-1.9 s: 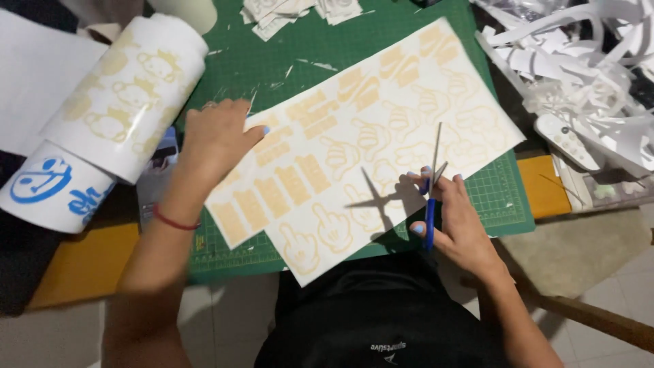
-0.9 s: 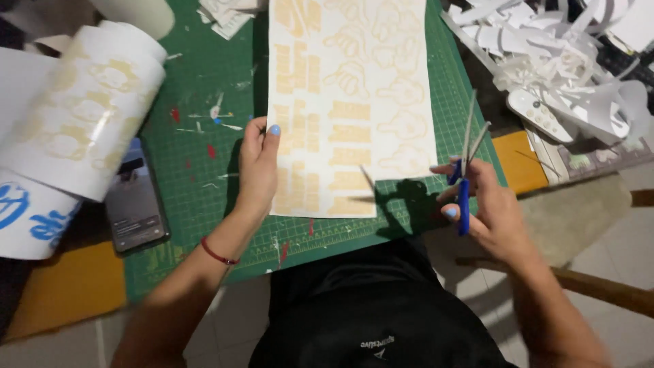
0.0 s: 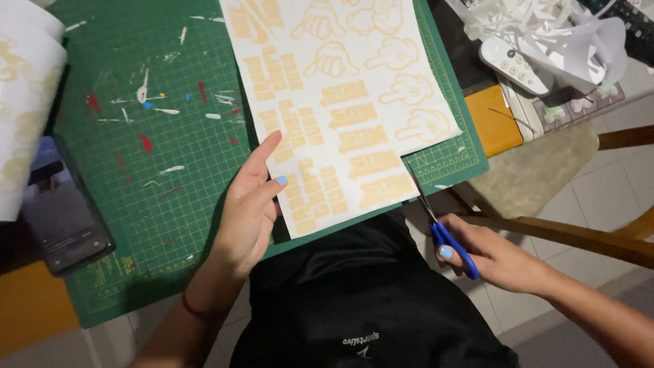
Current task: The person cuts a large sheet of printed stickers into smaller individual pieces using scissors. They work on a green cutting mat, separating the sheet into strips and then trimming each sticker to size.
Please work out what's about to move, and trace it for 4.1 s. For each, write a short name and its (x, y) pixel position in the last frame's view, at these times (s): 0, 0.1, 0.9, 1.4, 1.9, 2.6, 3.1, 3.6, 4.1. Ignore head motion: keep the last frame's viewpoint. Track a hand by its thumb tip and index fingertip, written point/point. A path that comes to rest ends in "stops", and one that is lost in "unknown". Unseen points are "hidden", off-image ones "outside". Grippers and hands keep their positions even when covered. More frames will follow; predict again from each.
blue-handled scissors: (437, 227) (435, 222) (424, 207) (425, 206) (426, 205) (428, 203) (429, 201) (428, 189) (426, 186)
large white sheet of yellow stickers: (332, 87) (335, 89) (337, 89) (339, 90) (337, 94) (342, 100) (345, 104) (350, 112) (348, 112)
left hand: (282, 181)/(278, 136) (286, 184)/(281, 139) (377, 236)/(383, 194) (383, 212)/(398, 198) (387, 216)/(402, 199) (394, 232)/(409, 213) (400, 238)/(415, 220) (410, 257)/(426, 235) (411, 261)/(425, 236)
right hand: (439, 251)/(442, 251) (436, 248)/(440, 252) (423, 237)/(422, 232) (423, 237)/(424, 230) (418, 226)/(424, 231) (425, 230)/(420, 226) (426, 230)/(418, 221) (428, 221)/(409, 201) (426, 218)/(411, 201)

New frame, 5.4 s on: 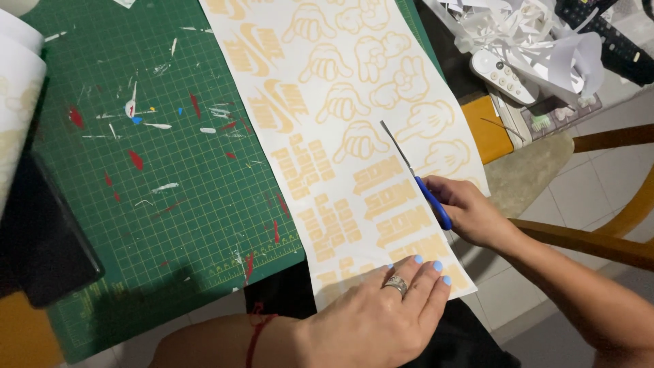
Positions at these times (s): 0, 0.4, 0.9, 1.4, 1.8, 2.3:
blue-handled scissors: (416, 177) (412, 169) (410, 168) (410, 161) (407, 153) (404, 141)
large white sheet of yellow stickers: (353, 143) (354, 146) (353, 148) (356, 151) (359, 158) (365, 164)
left hand: (430, 296)/(442, 277) (428, 312)/(445, 289) (431, 314)/(447, 289) (435, 324)/(450, 298) (447, 338)/(459, 313) (456, 342)/(474, 322)
right hand: (422, 206)/(407, 195) (417, 194)/(406, 194) (415, 195)/(402, 191) (419, 192)/(404, 185) (417, 180)/(397, 173) (407, 173)/(387, 163)

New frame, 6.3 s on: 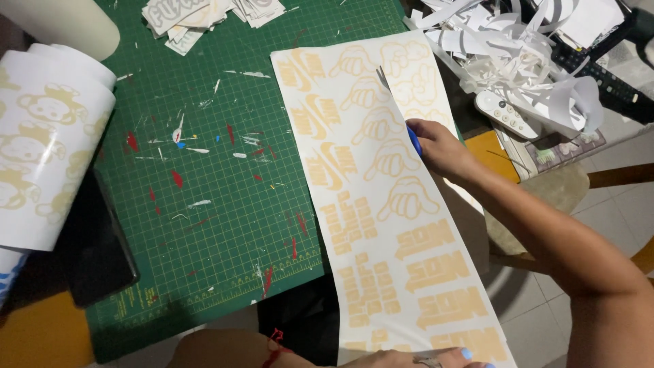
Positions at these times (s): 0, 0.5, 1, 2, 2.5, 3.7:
blue-handled scissors: (404, 121) (407, 122) (405, 108) (383, 101) (384, 101) (375, 75)
large white sheet of yellow stickers: hidden hidden (391, 211) (374, 203) (373, 201) (360, 199)
right hand: (398, 140)/(391, 136) (397, 146)/(388, 135) (397, 138)/(388, 124) (380, 127)/(369, 116) (386, 131)/(371, 120) (372, 98)/(381, 103)

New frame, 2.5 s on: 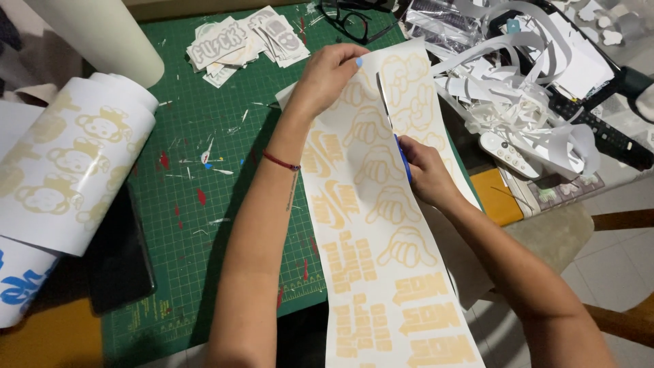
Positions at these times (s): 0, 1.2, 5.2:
blue-handled scissors: (395, 133) (389, 110) (404, 215)
large white sheet of yellow stickers: (383, 225) (371, 223) (334, 62)
left hand: (361, 59)/(373, 61) (350, 54)/(362, 19) outside
right hand: (397, 160)/(383, 150) (385, 130)/(393, 135) (393, 248)/(403, 232)

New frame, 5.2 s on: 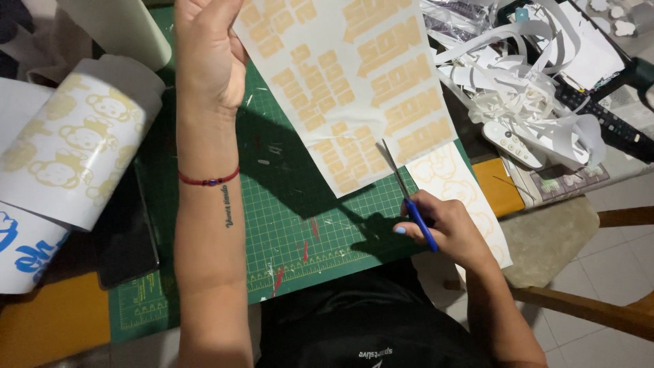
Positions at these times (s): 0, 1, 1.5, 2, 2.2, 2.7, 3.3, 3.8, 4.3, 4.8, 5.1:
blue-handled scissors: (408, 199) (404, 196) (401, 207) (409, 197) (408, 194) (412, 190) (413, 180) (416, 176) (415, 172) (416, 170) (420, 165)
large white sheet of yellow stickers: (342, 46) (351, 56) (357, 60) (367, 61) (371, 60) (371, 58) (384, 72) (391, 70) (403, 80) (404, 80) (415, 85)
left hand: outside outside outside (291, 5)/outside (295, 10)/outside (294, 6)/outside (321, 21)/outside (323, 20)/outside (343, 37)/(353, 8) (349, 42)/(362, 12) (365, 62)/(376, 40)
right hand: (396, 231)/(406, 217) (390, 227)/(402, 219) (395, 237)/(397, 222) (395, 226)/(392, 206) (397, 222)/(395, 204) (396, 218)/(394, 193) (403, 210)/(394, 189) (402, 202)/(398, 185) (399, 199)/(403, 185) (401, 194)/(403, 186) (401, 192)/(406, 178)

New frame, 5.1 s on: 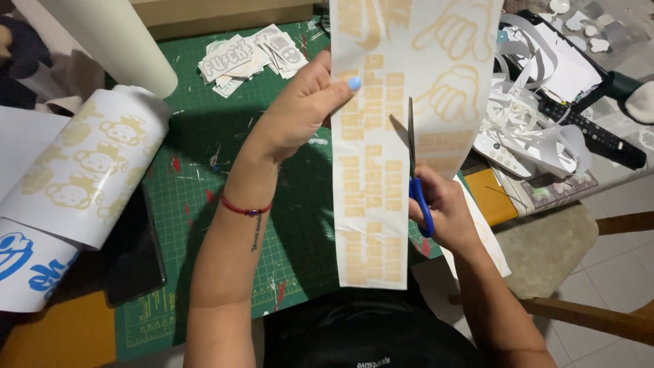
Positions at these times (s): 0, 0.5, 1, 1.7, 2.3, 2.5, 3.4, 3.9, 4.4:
blue-handled scissors: (414, 176) (420, 171) (435, 152) (447, 138) (445, 130) (448, 125) (445, 120) (446, 118) (454, 115)
large white sheet of yellow stickers: (404, 102) (410, 101) (425, 110) (431, 98) (433, 95) (435, 95) (433, 88) (433, 87) (439, 92)
left hand: (358, 84)/(367, 65) (366, 88)/(378, 65) (381, 103)/(393, 80) (395, 104)/(403, 86) (389, 115)/(390, 106) (391, 117)/(394, 106) (371, 132)/(374, 123) (377, 132)/(378, 126) (389, 143)/(390, 136)
right hand: (398, 201)/(402, 189) (400, 199)/(401, 180) (411, 188)/(407, 161) (416, 168)/(419, 158) (410, 155)/(415, 145) (407, 152)/(413, 142) (405, 150)/(414, 133) (410, 143)/(418, 140) (415, 138)/(424, 129)

